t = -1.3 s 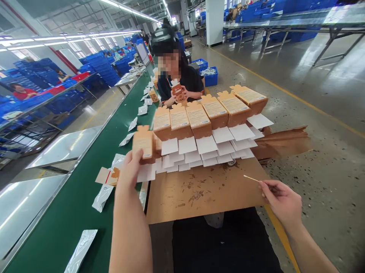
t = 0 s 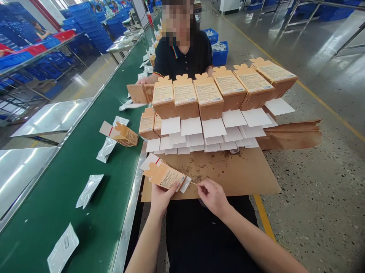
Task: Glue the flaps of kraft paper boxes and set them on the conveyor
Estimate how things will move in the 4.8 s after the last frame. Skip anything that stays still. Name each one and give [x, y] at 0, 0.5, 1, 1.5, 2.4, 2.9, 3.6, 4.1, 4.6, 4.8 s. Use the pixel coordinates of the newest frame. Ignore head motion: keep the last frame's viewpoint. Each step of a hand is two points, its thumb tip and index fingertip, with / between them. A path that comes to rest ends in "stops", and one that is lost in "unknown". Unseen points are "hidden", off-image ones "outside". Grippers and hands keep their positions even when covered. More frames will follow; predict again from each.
kraft paper box: [164, 175] [179, 182] [127, 186] [100, 183] [130, 137] stops
kraft paper box: [147, 127] [147, 127] [147, 127] [147, 127] [146, 125] [152, 178] [168, 174] [170, 174] [178, 181] [180, 182]
thin wooden glue stick: [194, 184] [211, 184] [221, 181] [216, 176] [231, 171] [242, 155] [233, 149] [197, 191] [211, 184] [215, 187]
left hand: [178, 181]/[168, 174] [182, 186]/[166, 178] [145, 180]/[123, 183] [130, 179]/[107, 182] [150, 124]/[149, 130] [159, 180]/[150, 169] [177, 178]/[170, 172] [179, 178]/[170, 170] [189, 186]/[172, 177] [189, 185]/[169, 177]
right hand: [199, 185]/[197, 192] [216, 185]/[216, 193] [226, 183]/[225, 189] [219, 178]/[222, 180] [235, 176]/[235, 178] [246, 157]/[244, 163] [239, 152]/[236, 155] [200, 191]/[199, 198] [216, 187]/[216, 195] [221, 190]/[220, 198]

